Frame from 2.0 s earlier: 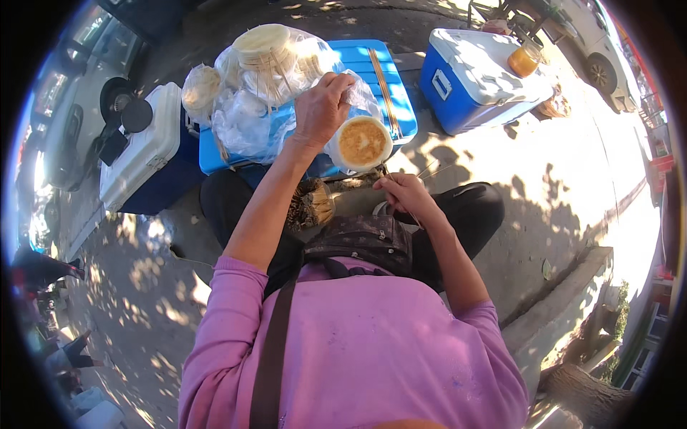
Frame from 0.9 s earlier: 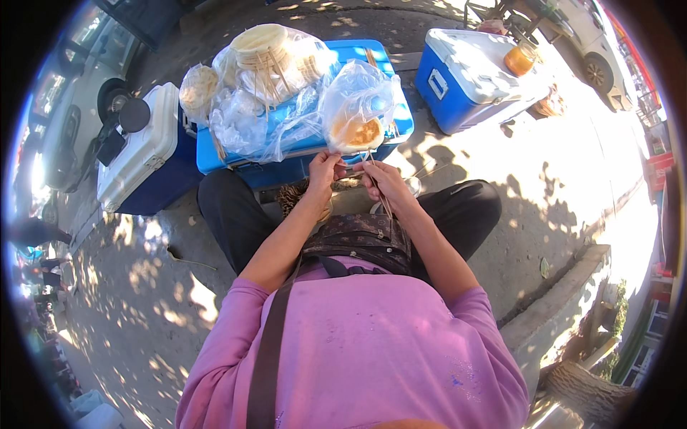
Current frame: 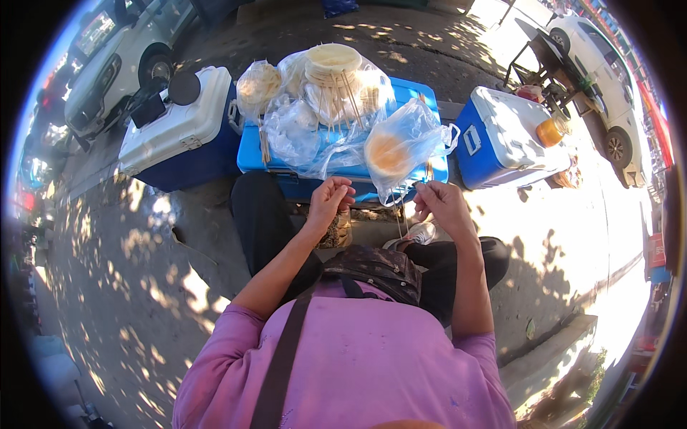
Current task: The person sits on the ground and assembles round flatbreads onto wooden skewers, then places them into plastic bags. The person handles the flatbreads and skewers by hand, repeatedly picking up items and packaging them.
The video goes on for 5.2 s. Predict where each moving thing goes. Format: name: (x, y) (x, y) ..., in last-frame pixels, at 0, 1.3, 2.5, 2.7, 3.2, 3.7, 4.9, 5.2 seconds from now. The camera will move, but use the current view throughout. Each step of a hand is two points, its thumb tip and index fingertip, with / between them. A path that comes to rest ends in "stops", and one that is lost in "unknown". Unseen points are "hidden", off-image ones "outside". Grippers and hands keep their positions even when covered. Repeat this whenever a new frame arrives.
pale flatbreads on skewers: (333, 62) (360, 60) (409, 171) (405, 156) (398, 144) stops
clear plastic bag: (406, 145) (406, 145) (414, 146) (412, 144) (405, 138) hidden (401, 138) (399, 132)
left hand: (343, 186)/(347, 182) (335, 178)/(336, 161) (379, 162)/(389, 144) stops
right hand: (419, 184)/(415, 195) (369, 139)/(366, 127) (411, 232)/(408, 222) (401, 214)/(399, 209) (397, 197)/(399, 186) (405, 192)/(410, 177) (403, 184)/(413, 174) (416, 144)/(424, 124)

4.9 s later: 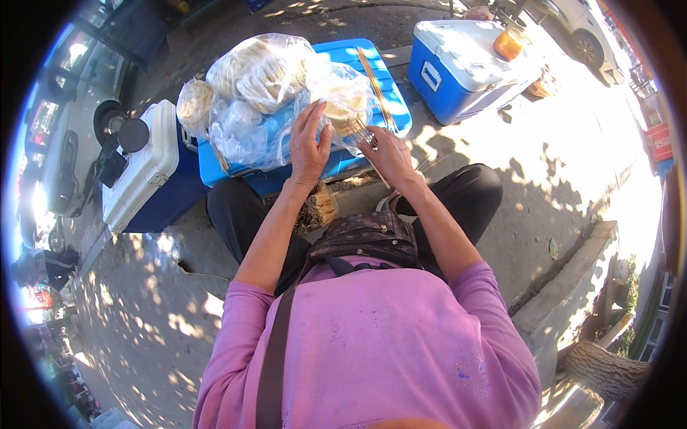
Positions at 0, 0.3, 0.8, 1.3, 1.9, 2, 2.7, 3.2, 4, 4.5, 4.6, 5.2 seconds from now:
browned flatbreads on skewers: (346, 118) (346, 118) (346, 118) (341, 104) (342, 101) (341, 102) (341, 105) (332, 107) (337, 110) (369, 113) (382, 126) (337, 108)
pale flatbreads on skewers: (345, 104) (342, 104) (342, 104) (340, 96) (339, 98) (338, 98) (338, 102) (330, 103) (339, 106) (367, 111) (381, 124) (337, 104)
clear plastic bag: (341, 98) (339, 93) (346, 103) (346, 98) (347, 99) (346, 100) (345, 102) (335, 104) (337, 110) (372, 115) (384, 125) (341, 104)
left hand: (329, 124)/(326, 103) (333, 128)/(333, 106) (335, 148)/(321, 134) (342, 144)/(341, 145) (334, 160)/(333, 162) (332, 159)/(331, 160) (340, 163)/(350, 163) (358, 152)/(373, 156) (352, 151)/(359, 157) (348, 167)/(354, 161) (341, 167)/(343, 160) (322, 172)/(325, 173)
right hand: (363, 142)/(372, 129) (360, 98)/(360, 75) (393, 128)/(405, 110) (361, 157)/(362, 145) (369, 151)/(364, 142) (368, 151)/(363, 143) (364, 142)/(357, 146) (355, 149)/(357, 140) (369, 141)/(365, 132) (340, 203)/(338, 195) (327, 196)/(330, 188) (368, 120)/(348, 118)

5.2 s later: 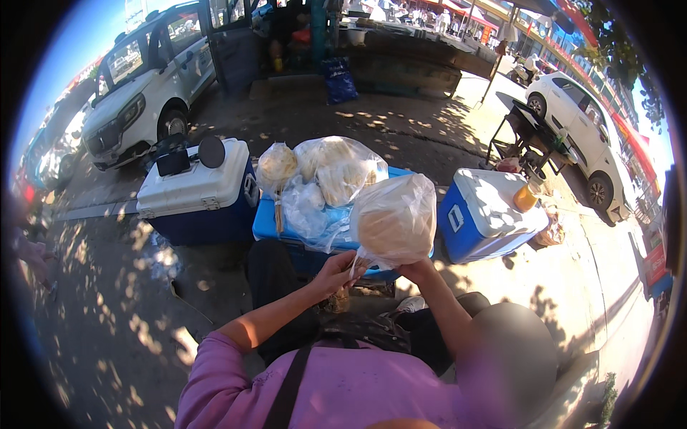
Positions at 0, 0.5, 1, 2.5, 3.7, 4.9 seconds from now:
browned flatbreads on skewers: (393, 223) (379, 222) (379, 219) stops
pale flatbreads on skewers: (393, 220) (379, 221) (379, 218) stops
clear plastic bag: (393, 221) (379, 223) (378, 221) (382, 215) stops
left hand: (364, 266)/(363, 268) (364, 257)/(374, 266) (347, 254)/(352, 256) (367, 237)/(371, 225) (368, 237)/(373, 225) (376, 235)/(376, 228)
right hand: (407, 239)/(393, 233) (369, 259)/(374, 247) (370, 260)/(375, 248) (375, 235)/(376, 230) (370, 232)/(374, 230) (378, 230)/(379, 229)

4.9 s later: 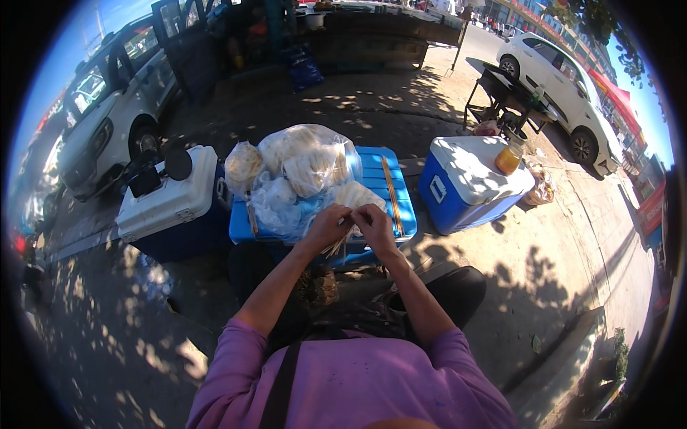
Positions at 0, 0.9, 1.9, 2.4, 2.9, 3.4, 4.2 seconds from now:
right hand: (355, 215)/(356, 214) (362, 216)/(361, 215) (360, 231)/(363, 226) (358, 230)/(360, 227) (362, 222)/(362, 225) (357, 221)/(358, 220) (352, 221)/(353, 221)

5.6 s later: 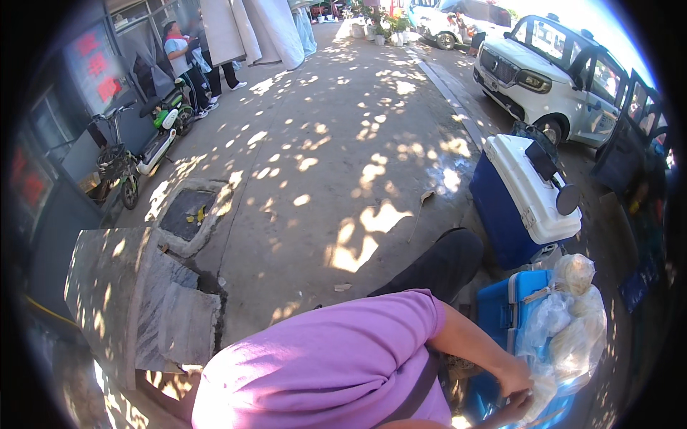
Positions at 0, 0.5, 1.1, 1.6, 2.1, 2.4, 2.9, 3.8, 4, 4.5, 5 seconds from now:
left hand: (510, 391)/(518, 387) (511, 389)/(510, 391) (501, 403)/(507, 401) (506, 404)/(501, 409) (498, 397)/(502, 393) (507, 400)/(510, 398) (508, 406)/(501, 397) (514, 399)/(509, 401) (508, 403)/(504, 402) (507, 400)/(508, 396) (510, 396)/(514, 394)
right hand: (526, 397)/(529, 399) (532, 399)/(532, 399) (506, 412)/(509, 405) (502, 414)/(503, 411) (498, 412)/(501, 407) (497, 413)/(499, 409) (493, 405)/(495, 402) (496, 412)/(497, 408) (504, 413)/(506, 410) (513, 401)/(513, 402) (506, 398)/(508, 398)

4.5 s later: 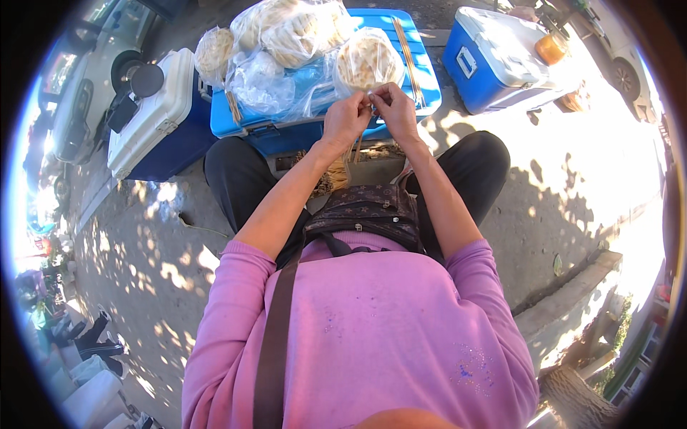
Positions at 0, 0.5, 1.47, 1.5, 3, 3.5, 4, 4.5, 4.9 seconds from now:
browned flatbreads on skewers: (368, 63) (370, 64) (371, 66) (371, 65) (373, 65) (373, 65) (376, 67) (370, 79) (240, 86)
pale flatbreads on skewers: (368, 63) (370, 64) (371, 66) (371, 65) (373, 65) (373, 65) (376, 67) (370, 79) (240, 86)
clear plastic bag: (368, 62) (370, 63) (371, 66) (371, 65) (373, 65) (373, 66) (376, 70) (370, 82) (241, 90)
left hand: (369, 107)/(365, 105) (363, 104)/(362, 99) (360, 104)/(361, 109) (361, 104)/(361, 108) (367, 105)/(368, 109) (368, 105)/(367, 109) (358, 124)/(357, 126) (341, 139)/(350, 144) (253, 165)/(268, 162)
right hand: (373, 97)/(374, 95) (368, 107)/(369, 102) (364, 112)/(372, 110) (364, 111)/(371, 111) (368, 110)/(370, 110) (371, 113)/(373, 119) (372, 133)/(379, 135) (393, 148)/(397, 149) (354, 149)/(356, 154)

